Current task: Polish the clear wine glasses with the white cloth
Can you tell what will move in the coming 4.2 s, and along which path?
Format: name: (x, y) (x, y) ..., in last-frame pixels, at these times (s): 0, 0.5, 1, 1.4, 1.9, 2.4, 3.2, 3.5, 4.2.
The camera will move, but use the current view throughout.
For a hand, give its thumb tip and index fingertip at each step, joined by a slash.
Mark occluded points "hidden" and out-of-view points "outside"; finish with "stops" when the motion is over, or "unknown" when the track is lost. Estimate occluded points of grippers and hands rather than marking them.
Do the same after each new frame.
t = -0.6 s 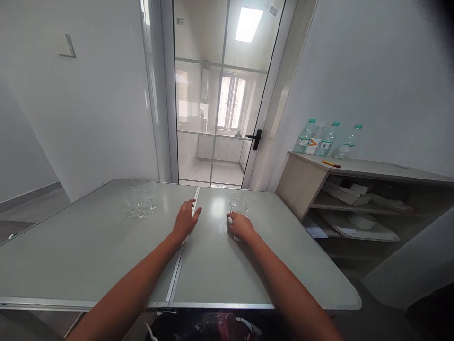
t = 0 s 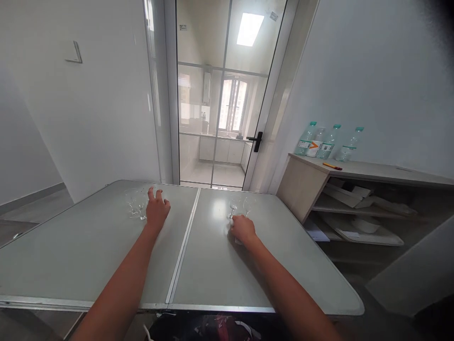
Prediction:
white cloth: (233, 225) (218, 231) (218, 229) (220, 228) (214, 236) (224, 243) (242, 210) (222, 210) (224, 239)
clear wine glass: (153, 199) (156, 197) (215, 218) (219, 215) (207, 206) (207, 206) (210, 209) (213, 214) (204, 212)
left hand: (165, 200)/(163, 192) (164, 198)/(164, 191) (210, 222)/(217, 218) (215, 219)/(216, 212) (204, 210)/(202, 205) (205, 211)/(203, 205) (208, 214)/(205, 206) (212, 221)/(212, 212) (203, 208)/(198, 207)
right hand: (236, 229)/(233, 225) (222, 232)/(216, 229) (215, 229)/(213, 218) (219, 222)/(219, 221) (218, 231)/(214, 229) (219, 230)/(213, 226) (254, 202)/(251, 207) (225, 224)/(229, 229) (224, 220)/(224, 223)

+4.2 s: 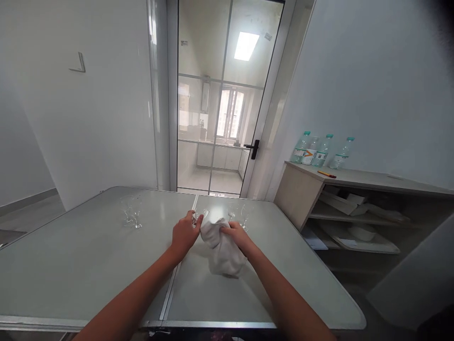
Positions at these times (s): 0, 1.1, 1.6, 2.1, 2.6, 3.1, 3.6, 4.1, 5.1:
white cloth: (222, 248) (220, 237) (212, 248) (214, 228) (219, 229) (219, 234) (222, 220) (222, 241) (223, 234)
clear wine glass: (202, 220) (211, 239) (207, 242) (212, 232) (214, 234) (211, 241) (217, 229) (207, 247) (217, 236)
left hand: (201, 216)/(196, 214) (216, 230)/(213, 243) (215, 232)/(207, 246) (215, 240)/(211, 241) (216, 239)/(208, 242) (214, 241)/(210, 248) (221, 240)/(212, 239) (215, 230)/(210, 245) (215, 243)/(217, 228)
right hand: (222, 228)/(222, 231) (222, 233)/(214, 220) (221, 247)/(211, 226) (219, 233)/(216, 214) (222, 234)/(216, 219) (223, 243)/(214, 224) (223, 224)/(222, 222) (225, 247)/(218, 226) (230, 235)/(222, 222)

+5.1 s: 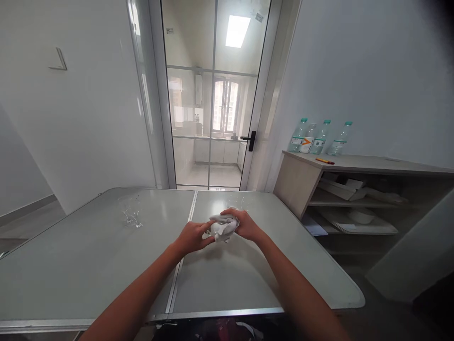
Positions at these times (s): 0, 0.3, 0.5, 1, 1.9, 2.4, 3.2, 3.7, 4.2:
white cloth: (223, 227) (227, 233) (223, 229) (225, 230) (232, 221) (230, 225) (216, 237) (225, 218) (223, 221)
clear wine glass: (216, 230) (222, 235) (220, 231) (217, 230) (213, 217) (219, 228) (217, 231) (223, 227) (221, 220)
left hand: (215, 237)/(216, 222) (221, 245)/(220, 226) (220, 240)/(217, 223) (223, 242)/(214, 239) (217, 226)/(208, 215) (222, 229)/(221, 235) (211, 237)/(215, 230) (214, 232)/(218, 219) (215, 226)/(215, 217)
right hand: (229, 228)/(221, 216) (221, 232)/(218, 233) (220, 227)/(216, 226) (222, 234)/(218, 226) (230, 219)/(227, 209) (232, 226)/(225, 215) (222, 237)/(213, 221) (227, 218)/(225, 216) (227, 223)/(225, 219)

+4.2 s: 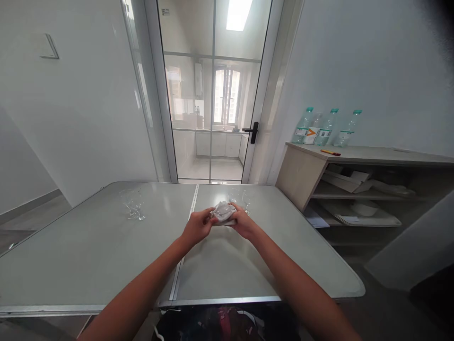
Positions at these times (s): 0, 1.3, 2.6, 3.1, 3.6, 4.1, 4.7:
white cloth: (224, 214) (218, 208) (219, 218) (220, 213) (230, 203) (231, 205) (232, 207)
clear wine glass: (222, 213) (212, 212) (211, 214) (209, 210) (211, 208) (217, 210) (221, 215)
left hand: (216, 218)/(216, 210) (210, 207)/(210, 205) (214, 211)/(210, 208) (214, 211)/(209, 203) (211, 217)/(204, 201) (216, 222)/(213, 204) (221, 228)/(220, 210)
right hand: (228, 216)/(226, 211) (224, 206)/(216, 203) (222, 225)/(218, 220) (225, 221)/(217, 214) (231, 201)/(229, 200) (226, 207)/(229, 202) (227, 211)/(228, 205)

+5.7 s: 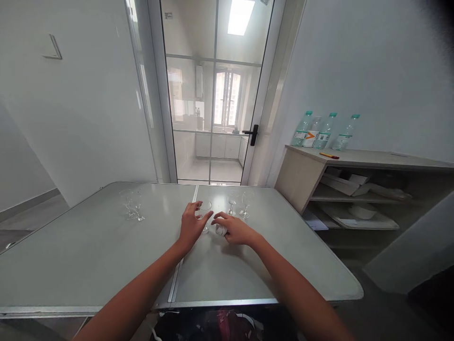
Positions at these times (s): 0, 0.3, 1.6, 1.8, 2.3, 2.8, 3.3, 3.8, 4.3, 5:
white cloth: (221, 229) (218, 239) (216, 228) (217, 226) (217, 226) (215, 224) (223, 218) (224, 218) (227, 210) (218, 216)
clear wine glass: (206, 214) (206, 214) (215, 203) (217, 199) stops
clear wine glass: (138, 207) (138, 207) (138, 207) (138, 207) (137, 204) (184, 196) (217, 204) (197, 213) (212, 214) (208, 216)
left hand: (211, 212)/(205, 204) (213, 214)/(206, 204) (200, 205)/(199, 201) (177, 198)/(173, 189) (144, 199)/(135, 200) (183, 197)/(181, 201) (210, 214)/(202, 197) (196, 204)/(196, 194) (214, 222)/(213, 203) (209, 219)/(214, 208)
right hand: (229, 234)/(212, 225) (226, 244)/(206, 230) (222, 234)/(211, 226) (224, 231)/(213, 223) (224, 231)/(214, 225) (212, 228)/(208, 209) (212, 219)/(216, 223) (215, 220)/(217, 215) (223, 214)/(223, 209) (225, 222)/(216, 216)

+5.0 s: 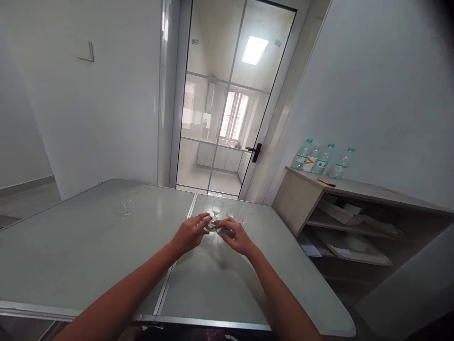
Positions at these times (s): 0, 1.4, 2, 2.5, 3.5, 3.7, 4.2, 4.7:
white cloth: (216, 227) (221, 237) (221, 238) (219, 235) (218, 231) (224, 241) (235, 221) (216, 252)
clear wine glass: (208, 226) (213, 235) (211, 237) (211, 235) (212, 231) (214, 242) (211, 219) (208, 218)
left hand: (206, 229)/(213, 218) (211, 236)/(214, 232) (213, 246)/(213, 233) (212, 247)/(213, 229) (213, 236)/(210, 239) (214, 246)/(215, 246) (208, 220)/(211, 213) (208, 223)/(207, 214)
right hand: (223, 235)/(214, 227) (225, 246)/(215, 242) (229, 245)/(214, 240) (228, 240)/(211, 230) (228, 236)/(214, 227) (231, 243)/(222, 246) (238, 231)/(235, 221) (223, 237)/(221, 234)

